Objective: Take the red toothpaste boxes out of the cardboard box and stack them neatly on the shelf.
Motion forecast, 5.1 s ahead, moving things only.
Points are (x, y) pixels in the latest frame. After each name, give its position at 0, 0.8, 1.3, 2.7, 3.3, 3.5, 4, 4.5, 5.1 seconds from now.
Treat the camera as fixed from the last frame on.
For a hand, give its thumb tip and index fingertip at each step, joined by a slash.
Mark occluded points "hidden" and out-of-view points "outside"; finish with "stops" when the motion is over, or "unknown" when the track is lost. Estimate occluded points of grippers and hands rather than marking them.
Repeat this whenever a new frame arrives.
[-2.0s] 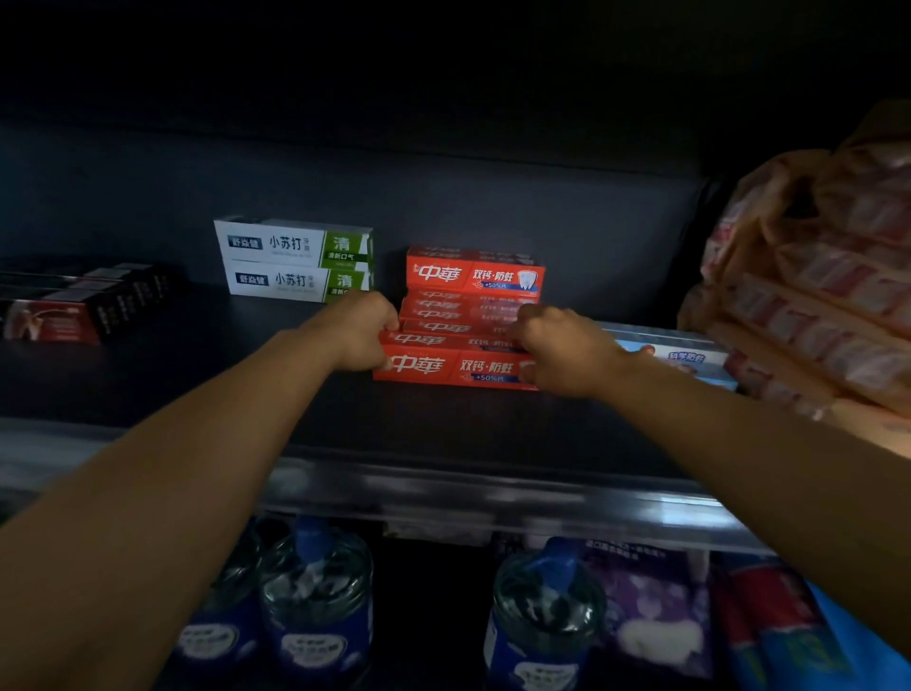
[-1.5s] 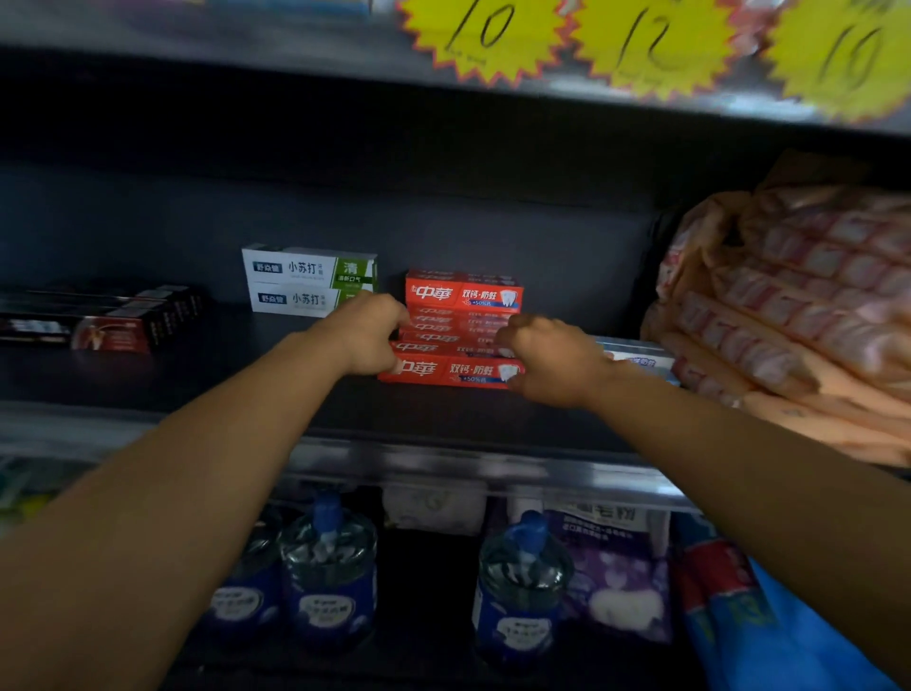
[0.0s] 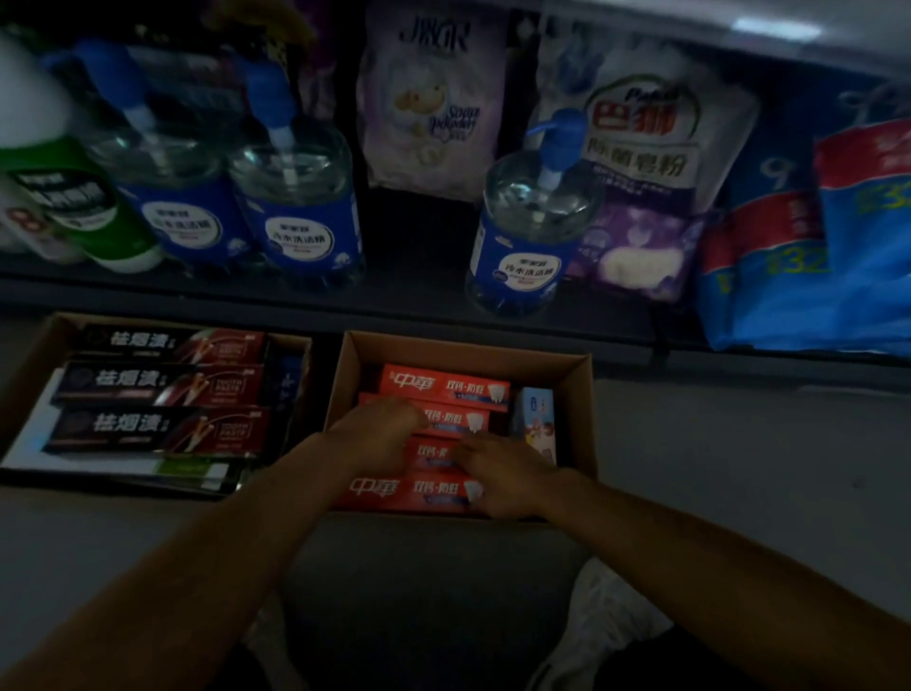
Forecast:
red toothpaste box: (413, 492) (417, 475) (460, 349) outside outside outside outside outside outside
left hand: (412, 460)/(434, 427) (394, 454)/(414, 423) (391, 326)/(411, 251) outside outside outside outside outside (437, 398)/(439, 360)
right hand: (458, 497)/(438, 449) (480, 502)/(458, 457) (559, 398)/(551, 347) outside outside outside outside outside (488, 392)/(489, 327)

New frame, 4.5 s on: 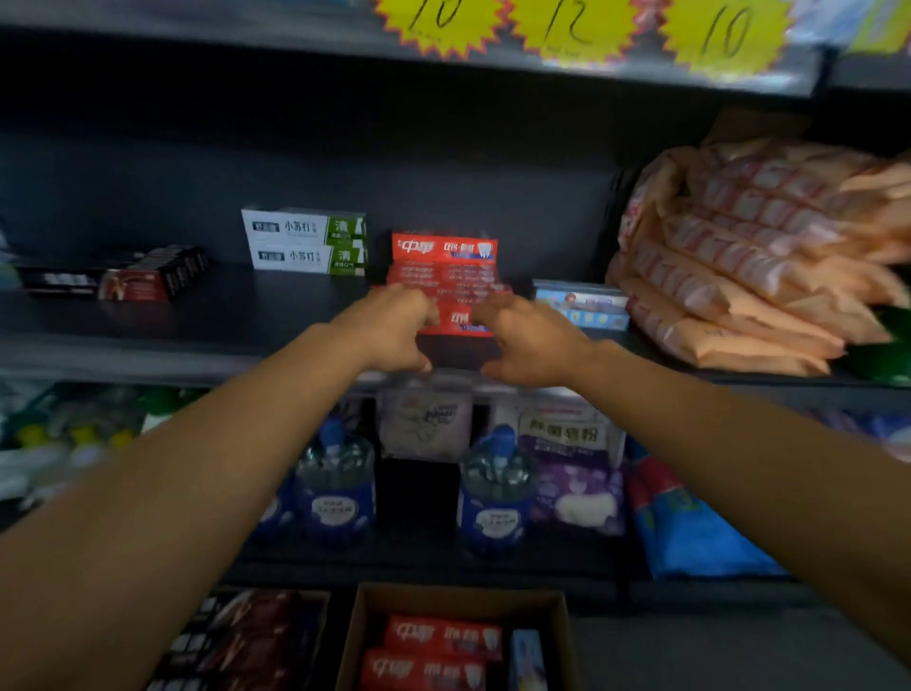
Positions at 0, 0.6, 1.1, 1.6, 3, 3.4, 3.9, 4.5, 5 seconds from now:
red toothpaste box: (443, 635) (443, 635) (440, 638) (442, 639) (435, 636) (437, 632) (452, 464) (452, 307) (446, 281)
left hand: (429, 371)/(433, 328) (430, 643)/(432, 609) (417, 688)/(430, 645) (412, 686)/(420, 647) (398, 668)/(409, 640) (401, 622)/(403, 589) (413, 456)/(408, 406) (411, 310)/(418, 297) (400, 281)/(407, 252)
right hand: (485, 366)/(477, 320) (469, 635)/(466, 579) outside/(443, 645) outside/(445, 654) outside/(454, 644) (478, 667)/(477, 599) (519, 498)/(512, 431) (518, 327)/(519, 277) (506, 298)/(507, 261)

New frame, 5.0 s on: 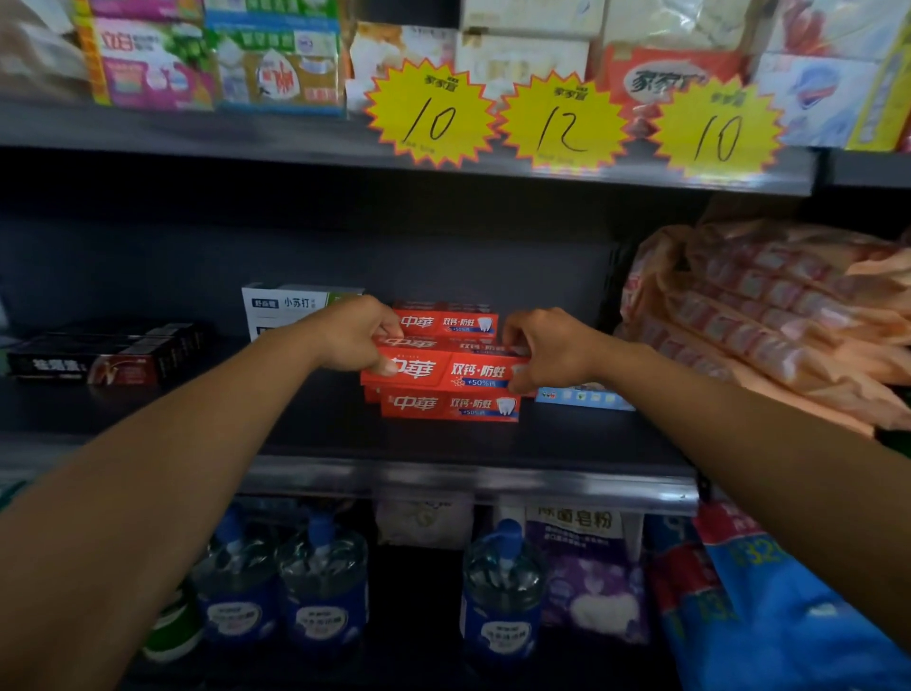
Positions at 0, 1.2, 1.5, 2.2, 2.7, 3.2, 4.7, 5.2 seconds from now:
red toothpaste box: (444, 366) (420, 412) (420, 412) (419, 412) (425, 417) stops
red toothpaste box: outside outside outside outside outside outside outside (437, 650)
left hand: (395, 372)/(403, 340) (368, 418)/(370, 389) (368, 416)/(370, 387) (378, 425)/(384, 376) (427, 675)/(422, 605) outside outside (390, 667)/(387, 605)
right hand: (507, 388)/(506, 349) (471, 422)/(470, 393) (466, 423)/(458, 378) (474, 436)/(468, 391) (478, 644)/(469, 569) outside outside outside/(488, 627)

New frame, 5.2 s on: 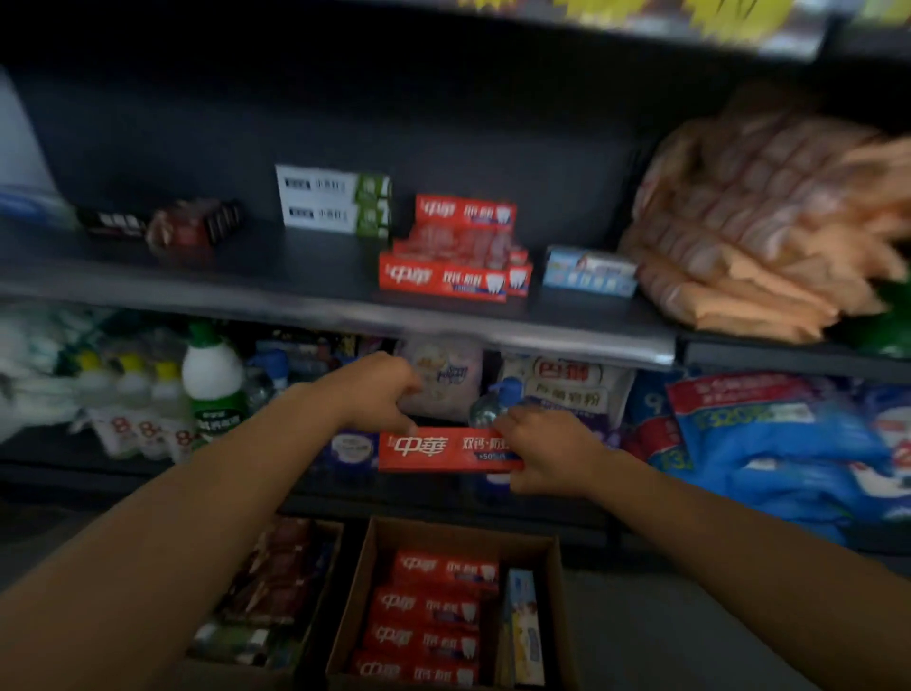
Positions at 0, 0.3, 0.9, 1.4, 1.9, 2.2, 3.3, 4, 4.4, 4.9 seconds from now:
red toothpaste box: (448, 450) (462, 306) (466, 237) (475, 272) (469, 284) stops
red toothpaste box: (446, 573) (446, 573) (446, 573) (446, 573) (446, 573) (446, 573) (446, 573) (443, 559) (437, 570) (433, 555)
left hand: (417, 433)/(414, 401) (420, 308)/(425, 262) (434, 254)/(438, 233) (436, 284)/(442, 257) (426, 286)/(430, 261) (423, 282)/(424, 258) (438, 527)/(441, 506) (418, 574)/(426, 563) (415, 575)/(422, 559) (405, 547)/(413, 531)
right hand: (501, 478)/(491, 426) (532, 336)/(527, 293) (523, 276)/(525, 215) (525, 288)/(519, 257) (515, 292)/(511, 268) (510, 287)/(504, 260) (487, 531)/(477, 500) (460, 594)/(459, 552) (462, 594)/(462, 562) (461, 585)/(461, 546)

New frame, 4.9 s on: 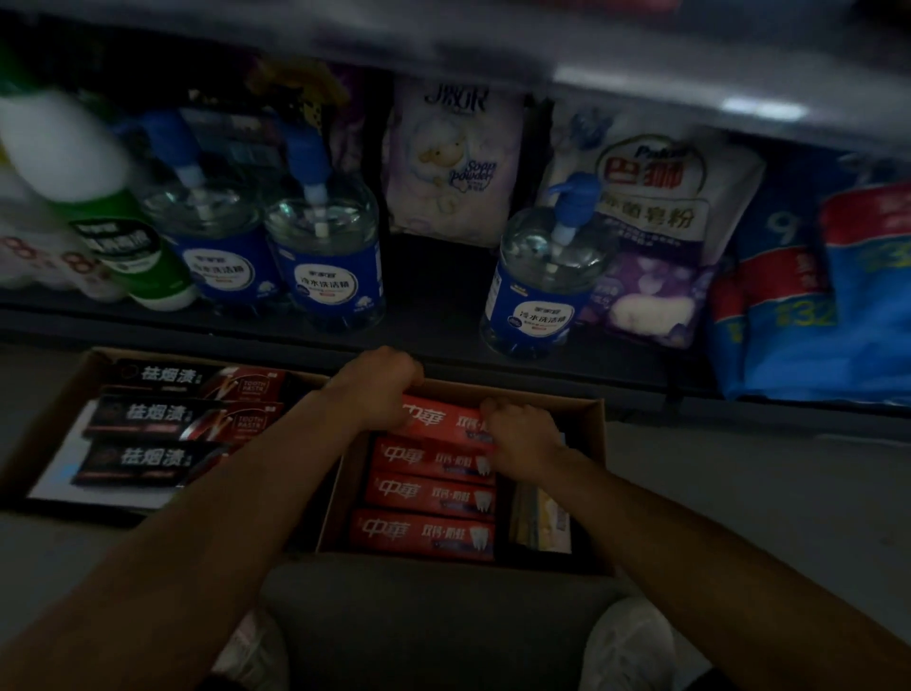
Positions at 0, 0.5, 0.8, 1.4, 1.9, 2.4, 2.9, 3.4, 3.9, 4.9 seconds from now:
red toothpaste box: (444, 422) (495, 271) outside outside outside outside outside outside outside outside
left hand: (408, 419)/(418, 398) (415, 272)/(416, 186) outside outside outside outside outside outside outside (473, 339)/(461, 260)
right hand: (479, 454)/(480, 410) (600, 312)/(599, 233) (828, 68)/outside outside outside outside outside outside outside (561, 298)/(565, 217)

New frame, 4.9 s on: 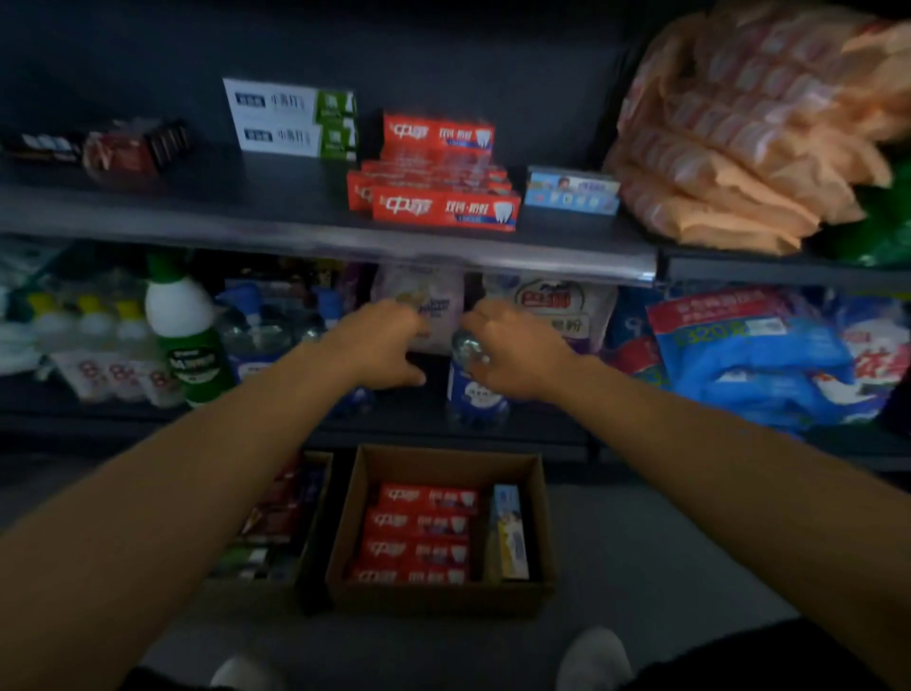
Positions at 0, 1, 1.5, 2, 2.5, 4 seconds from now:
red toothpaste box: (410, 574) (403, 572) (405, 550) (419, 427) (462, 133) (440, 78)
left hand: (426, 382)/(418, 347) (402, 547)/(410, 521) (395, 523)/(402, 503) (397, 421)/(403, 389) (391, 182)/(398, 143) (395, 131)/(395, 103)
right hand: (467, 360)/(466, 324) (438, 590)/(418, 551) (451, 582)/(434, 552) (474, 461)/(467, 426) (532, 227)/(524, 184) (489, 126)/(492, 110)

